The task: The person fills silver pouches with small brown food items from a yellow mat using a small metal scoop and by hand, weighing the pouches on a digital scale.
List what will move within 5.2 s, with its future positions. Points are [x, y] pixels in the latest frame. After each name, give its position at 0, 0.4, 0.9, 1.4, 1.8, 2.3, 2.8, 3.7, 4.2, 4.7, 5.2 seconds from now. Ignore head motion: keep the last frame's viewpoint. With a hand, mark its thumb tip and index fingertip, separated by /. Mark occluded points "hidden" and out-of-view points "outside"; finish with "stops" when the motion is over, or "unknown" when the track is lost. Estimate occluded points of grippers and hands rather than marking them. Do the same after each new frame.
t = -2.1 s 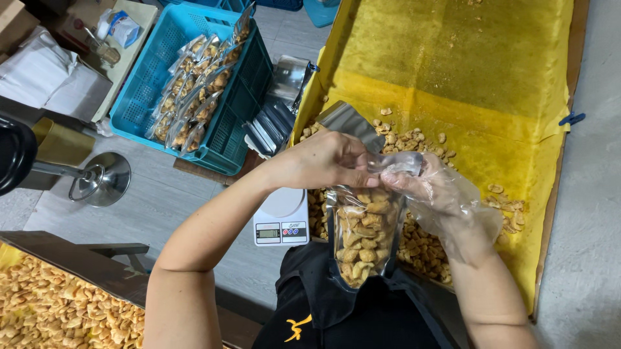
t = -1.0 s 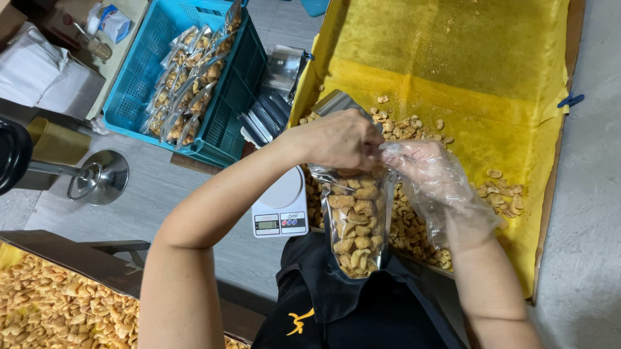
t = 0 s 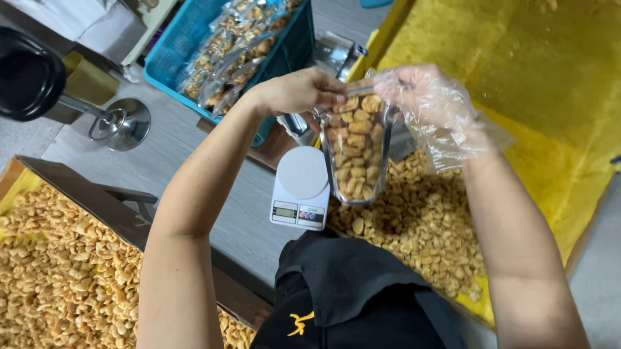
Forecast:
clear and silver stand-up pouch: [357, 143] outside [257, 25] [258, 44] hidden hidden hidden hidden hidden hidden hidden
clear and silver stand-up pouch: [400, 143] [400, 143] [400, 143] [400, 143] [400, 143] [392, 128] [434, 125] [419, 159] [440, 166] [427, 162] [425, 174]
left hand: [342, 100]/[349, 96] outside [246, 34]/[247, 15] [260, 60]/[253, 37] [308, 66]/[303, 63] [409, 174]/[414, 153] [414, 132]/[416, 128] [415, 177]/[416, 179] [423, 177]/[423, 172] [421, 179]/[423, 178] [406, 183]/[425, 152]
right hand: [381, 90]/[374, 85] outside [267, 11]/[256, 7] [274, 39]/[259, 32] [392, 81]/[389, 73] [427, 203]/[428, 193] [465, 190]/[450, 185] [443, 186]/[431, 175] [438, 183]/[430, 182] [425, 182]/[425, 185] [428, 174]/[422, 174]

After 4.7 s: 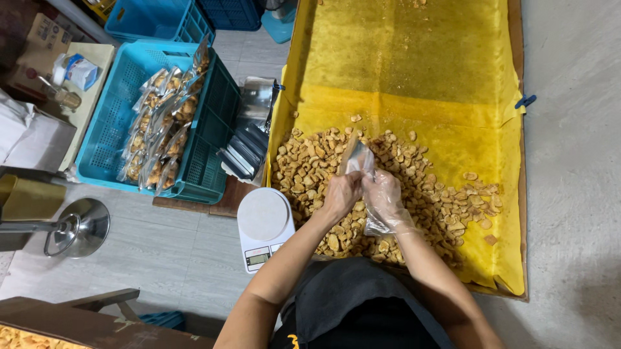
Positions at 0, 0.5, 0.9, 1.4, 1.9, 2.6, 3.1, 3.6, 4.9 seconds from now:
clear and silver stand-up pouch: [357, 161] [358, 173] [355, 158] [371, 180] [371, 180] [379, 179] [374, 178] [357, 162] [345, 172]
left hand: [358, 177]/[361, 176] [346, 187]/[349, 155] [349, 185]/[348, 153] [324, 173]/[324, 166] [327, 167]/[328, 171] [326, 163]/[329, 169] [340, 169]/[340, 161] [336, 161]/[359, 145] [332, 186]/[343, 156]
right hand: [365, 178]/[367, 181] [364, 171]/[359, 173] [359, 169]/[363, 155] [407, 187]/[402, 176] [405, 194]/[404, 194] [429, 198]/[420, 194] [389, 196]/[383, 196] [401, 178]/[404, 145] [384, 210]/[383, 198]

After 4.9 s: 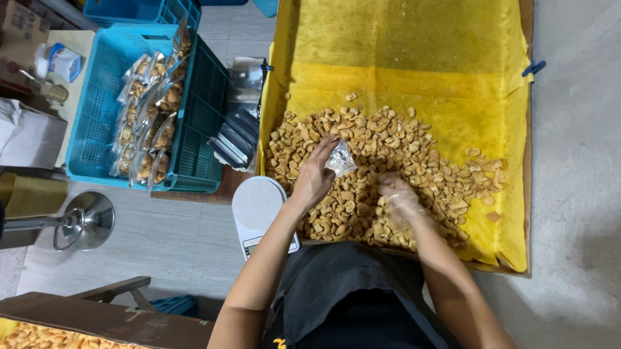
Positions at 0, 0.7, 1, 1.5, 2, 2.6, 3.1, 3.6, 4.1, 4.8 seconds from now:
clear and silver stand-up pouch: [340, 158] [393, 162] [392, 158] [392, 158] [391, 156] [373, 162] [371, 160] [388, 142] [388, 140] [382, 140]
handful of brown snack pieces: hidden hidden hidden hidden hidden hidden [419, 180] [411, 112] [411, 108] hidden
left hand: [326, 174]/[336, 142] [398, 173]/[386, 140] [395, 174]/[389, 133] [394, 175]/[389, 136] [388, 172]/[385, 131] [369, 174]/[367, 133] [367, 174]/[369, 127] [385, 157]/[384, 117] [388, 153]/[385, 114] [374, 153]/[371, 112]
right hand: [384, 194]/[383, 181] [438, 130]/[435, 118] [434, 125]/[440, 113] [428, 123]/[436, 113] [430, 158]/[410, 127] [417, 213]/[449, 207] [407, 187]/[417, 172] [413, 117]/[423, 91] [410, 116]/[421, 101] [524, 150]/[533, 132]

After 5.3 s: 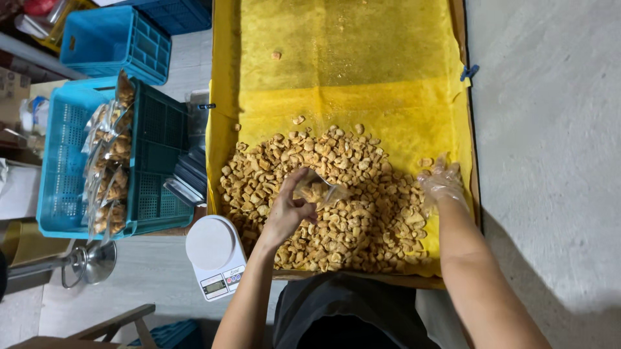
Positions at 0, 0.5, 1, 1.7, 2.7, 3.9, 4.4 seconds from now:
clear and silver stand-up pouch: [321, 191] [321, 188] [320, 189] [305, 194] [281, 205] [293, 208] [284, 206]
handful of brown snack pieces: hidden [391, 190] [333, 172] [290, 181] hidden hidden hidden
left hand: [311, 210]/[304, 168] [313, 207]/[305, 166] [320, 205]/[314, 161] [297, 194]/[297, 162] [272, 211]/[278, 182] [283, 215]/[289, 186] [278, 215]/[282, 183]
right hand: [423, 190]/[433, 157] [388, 195]/[393, 185] [349, 149]/[341, 137] [300, 170]/[302, 153] [365, 229]/[364, 223] [320, 211]/[312, 203] [350, 191]/[346, 191]

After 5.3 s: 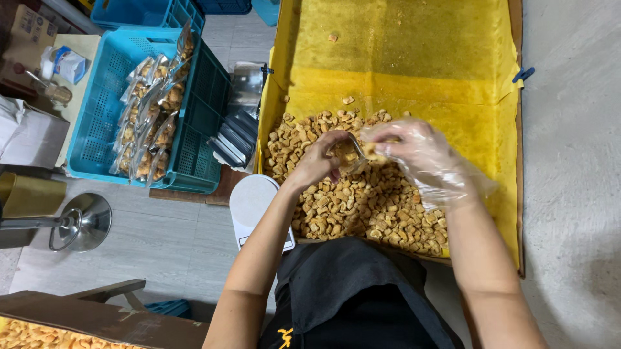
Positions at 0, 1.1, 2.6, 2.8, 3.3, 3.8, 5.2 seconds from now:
clear and silver stand-up pouch: [348, 155] [240, 193] [230, 201] [238, 187] [275, 96] [324, 19] [330, 26]
left hand: [338, 164]/[347, 136] [226, 202]/[224, 175] [232, 222]/[213, 190] [239, 196]/[234, 193] [247, 59]/[236, 63] [342, 69]/outside [316, 69]/[237, 9]
right hand: [387, 144]/[380, 139] [310, 167]/[298, 160] [295, 185]/[284, 182] [303, 199]/[298, 194] [343, 141]/[332, 139] [362, 100]/[363, 80] [363, 104]/[352, 86]

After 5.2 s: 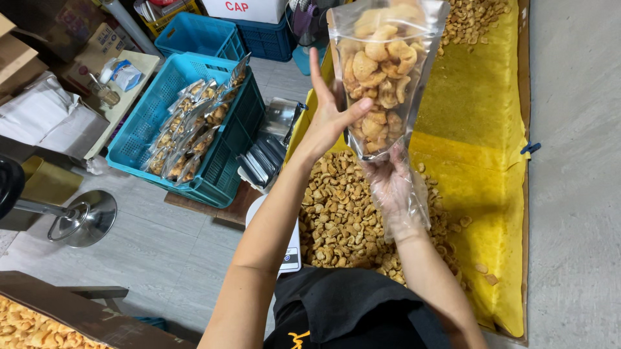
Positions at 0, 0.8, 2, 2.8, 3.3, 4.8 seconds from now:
clear and silver stand-up pouch: [383, 78] [393, 103] [339, 154] [363, 155] [364, 168] [326, 130]
small brown snack piece: hidden hidden hidden [397, 114] [360, 151] hidden
left hand: [370, 107]/[310, 52] [389, 141]/[356, 83] [346, 180]/[336, 161] [364, 187]/[352, 157] [370, 194]/[363, 158] [333, 160]/[317, 130]
right hand: [398, 145]/[388, 129] [404, 171]/[378, 162] [418, 202]/[404, 182] [414, 129]/[410, 113] [371, 141]/[363, 137] [393, 194]/[390, 190]

